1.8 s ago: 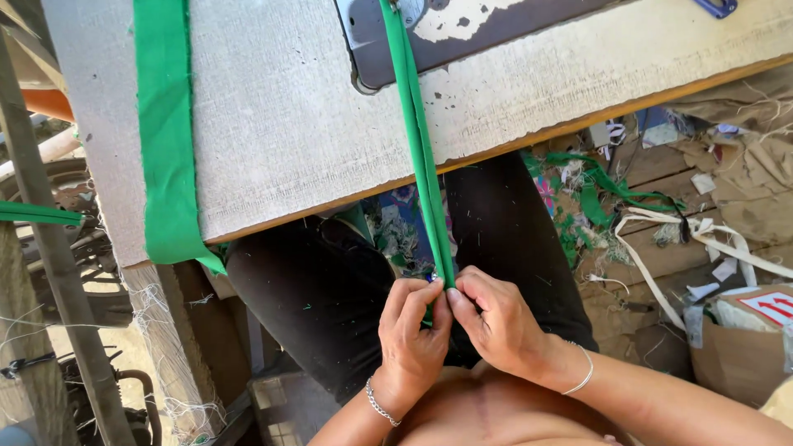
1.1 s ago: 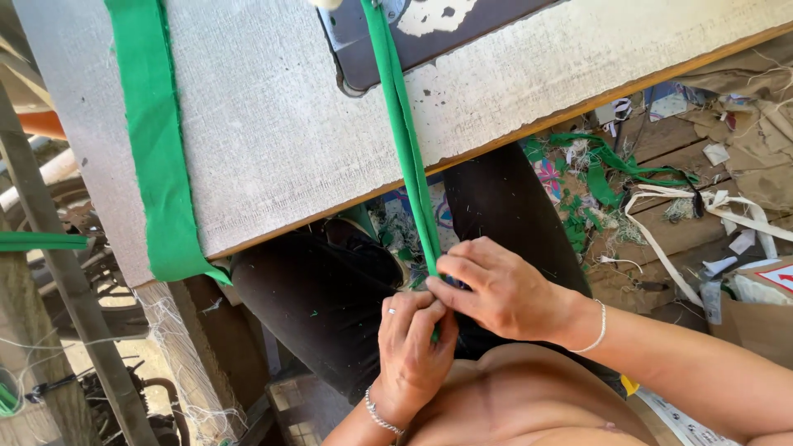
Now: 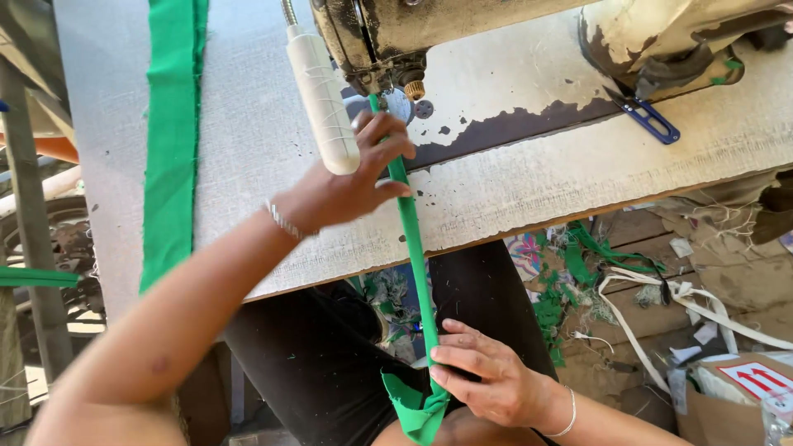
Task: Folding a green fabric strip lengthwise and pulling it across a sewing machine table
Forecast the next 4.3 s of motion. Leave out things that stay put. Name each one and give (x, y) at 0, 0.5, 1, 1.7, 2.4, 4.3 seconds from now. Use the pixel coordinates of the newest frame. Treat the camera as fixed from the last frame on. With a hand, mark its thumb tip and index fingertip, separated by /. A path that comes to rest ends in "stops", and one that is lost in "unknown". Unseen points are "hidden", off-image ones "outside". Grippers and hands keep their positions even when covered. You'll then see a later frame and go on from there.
narrow folded green fabric strip: (414, 248) (411, 244) (406, 247) (407, 239) (407, 235) (374, 133)
left hand: (409, 196)/(409, 161) (411, 329)/(414, 308) (427, 306)/(405, 323) (433, 350)/(445, 307) (361, 69)/(358, 76) unknown
right hand: (449, 384)/(434, 377) (437, 385)/(427, 376) (439, 385)/(427, 379) (437, 373)/(427, 366) (424, 382)/(422, 377) (384, 221)/(364, 184)

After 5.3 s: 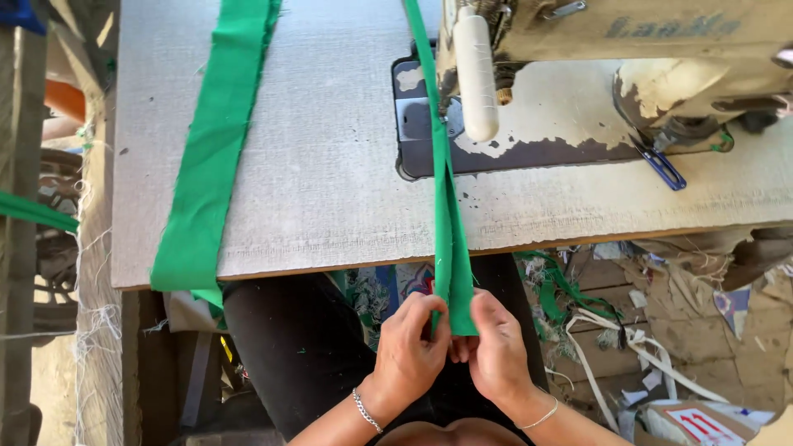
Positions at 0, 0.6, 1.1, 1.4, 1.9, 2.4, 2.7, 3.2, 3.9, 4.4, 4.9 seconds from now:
narrow folded green fabric strip: (444, 186) (448, 221) (446, 220) (445, 217) (446, 214) (443, 208) (455, 200) (459, 216) (466, 190) (459, 204) (454, 180)
left hand: (441, 312)/(442, 313) (451, 311)/(432, 301) (445, 315)/(439, 314) (445, 316)/(449, 312) (434, 318)/(448, 309) (442, 327)/(410, 320) (439, 277)/(461, 263) (454, 188)/(454, 182) (466, 259)/(466, 228) (439, 219)/(462, 199) (461, 274)/(470, 236)
right hand: (476, 296)/(455, 301) (454, 301)/(456, 315) (455, 316)/(449, 329) (455, 317)/(450, 326) (452, 313)/(451, 341) (460, 314)/(446, 310) (462, 318)/(460, 321) (477, 329)/(470, 327) (483, 332)/(463, 320) (478, 330)/(460, 322) (477, 335)/(457, 323)

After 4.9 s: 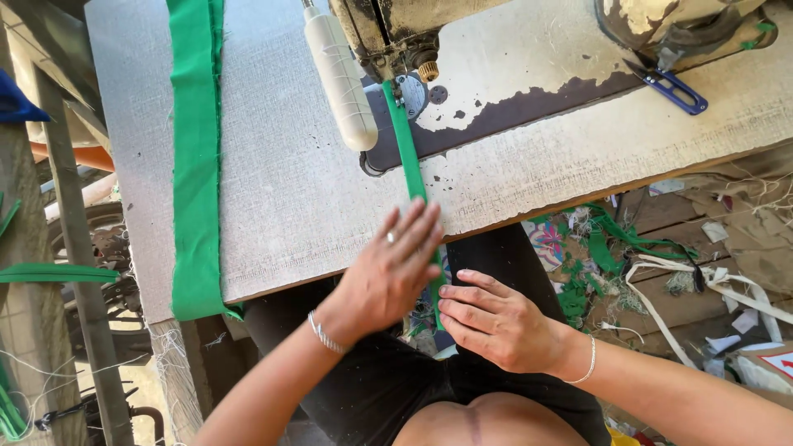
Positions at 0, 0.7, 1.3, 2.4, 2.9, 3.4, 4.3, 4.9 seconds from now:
narrow folded green fabric strip: (411, 173) (408, 209) (363, 107) (400, 182) (377, 119) (344, 63) (329, 68) (335, 27)
left hand: (440, 267)/(444, 226) (410, 183)/(411, 147) (423, 261)/(435, 222) (381, 61)/(384, 64) outside unknown
right hand: (456, 331)/(439, 320) (454, 338)/(437, 324) (460, 261)/(449, 255) (444, 302)/(433, 297) (424, 231)/(420, 231) (409, 165)/(402, 171) (395, 152)/(391, 122) unknown

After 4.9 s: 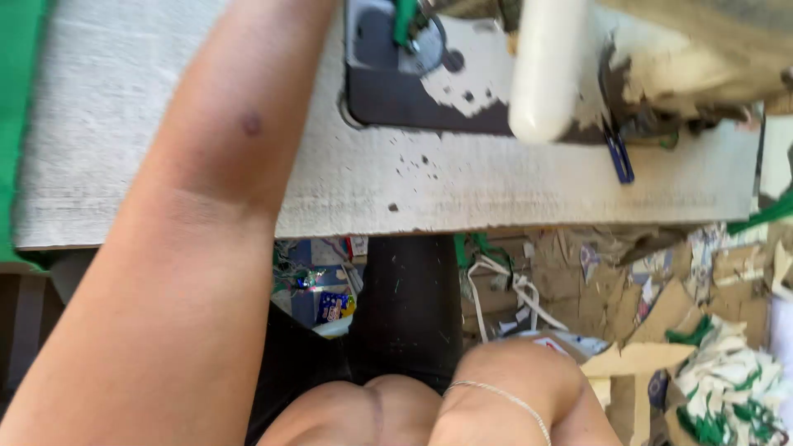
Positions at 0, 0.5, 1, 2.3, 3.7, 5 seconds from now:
wide green fabric strip: (15, 87) (15, 87) outside (67, 16) (367, 310) outside

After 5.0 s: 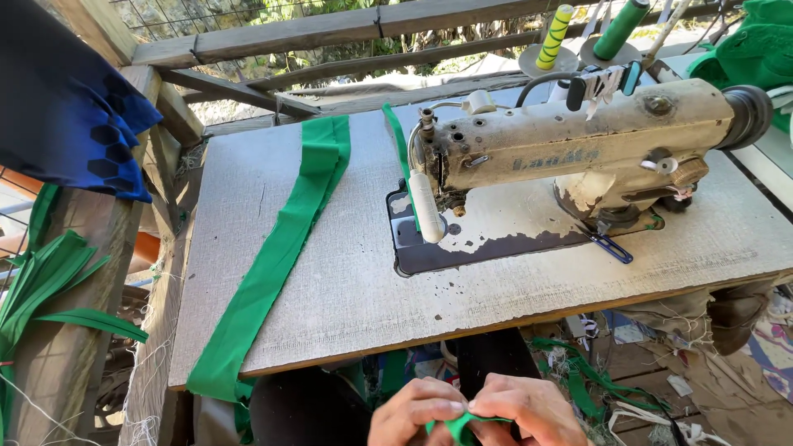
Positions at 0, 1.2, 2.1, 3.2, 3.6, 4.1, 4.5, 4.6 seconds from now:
wide green fabric strip: (463, 426) (440, 365) (460, 354) (455, 350) (453, 351) (451, 367) (431, 355) (421, 340)
left hand: (457, 420)/(461, 407) (436, 371)/(435, 361) (452, 368)/(449, 367) (449, 359)/(448, 355) (443, 356)/(441, 360) (442, 369)/(426, 382) (418, 355)/(415, 348) (409, 344)/(407, 343)
right hand: (468, 409)/(471, 411) (448, 368)/(434, 352) (476, 348)/(468, 347) (467, 355)/(466, 354) (462, 355)/(473, 358) (463, 364)/(484, 374) (447, 347)/(444, 344) (434, 329)/(432, 334)

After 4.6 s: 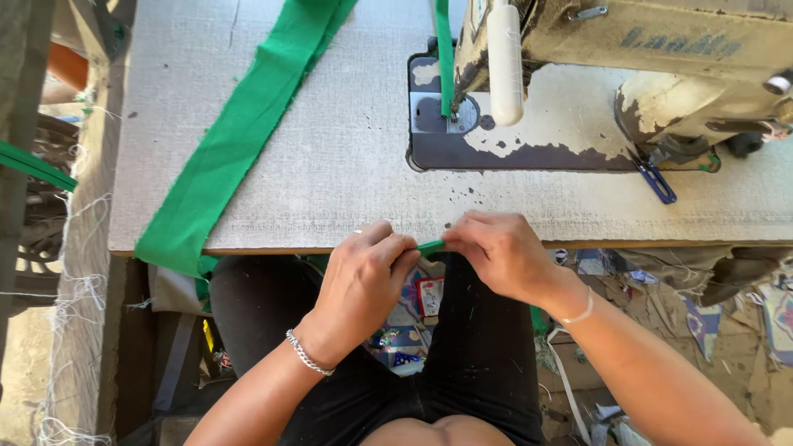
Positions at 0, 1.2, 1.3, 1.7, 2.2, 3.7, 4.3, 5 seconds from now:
wide green fabric strip: (430, 248) (444, 219) (443, 219) (444, 217) (444, 229) (444, 243) (453, 248) (451, 225)
left hand: (416, 250)/(414, 249) (447, 165)/(448, 153) (446, 165)/(447, 153) (439, 151)/(445, 138) (452, 281)/(435, 266) (429, 324)/(429, 344) (435, 335)/(444, 332) (441, 343)/(446, 334)
right hand: (447, 238)/(444, 243) (477, 157)/(475, 151) (478, 158)/(476, 156) (486, 177)/(475, 170) (420, 315)/(429, 303) (459, 295)/(447, 316) (455, 320)/(454, 338) (445, 342)/(442, 353)

